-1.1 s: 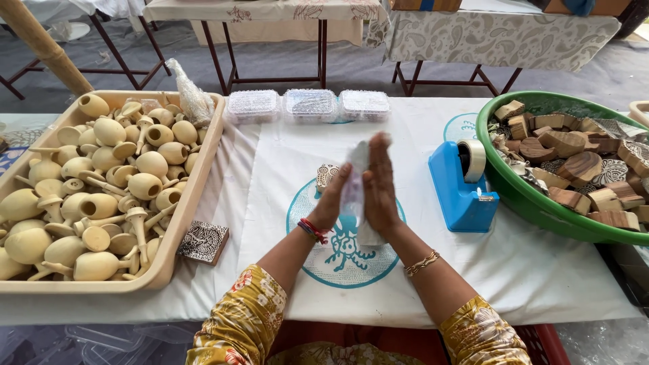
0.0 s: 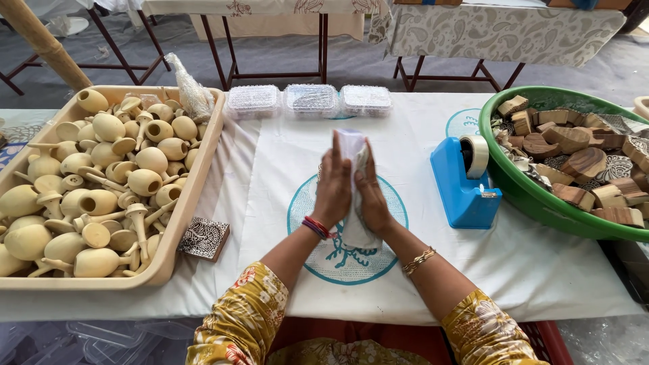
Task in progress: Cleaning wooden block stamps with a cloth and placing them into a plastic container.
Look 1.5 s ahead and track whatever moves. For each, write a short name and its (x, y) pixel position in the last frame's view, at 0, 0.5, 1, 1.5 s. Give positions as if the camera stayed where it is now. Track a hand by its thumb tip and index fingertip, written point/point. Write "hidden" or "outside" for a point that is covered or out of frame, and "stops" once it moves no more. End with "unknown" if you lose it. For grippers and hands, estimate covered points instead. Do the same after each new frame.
pale grey cloth: (358, 203) (362, 204) (390, 188) (347, 195)
small clear plastic container: (349, 157) (350, 156) (378, 171) (339, 158)
left hand: (344, 166)/(332, 138) (346, 155)/(337, 129) (382, 180)/(369, 147) (344, 156)/(339, 135)
right hand: (357, 175)/(364, 142) (367, 176)/(375, 140) (394, 153)/(411, 124) (352, 176)/(357, 145)

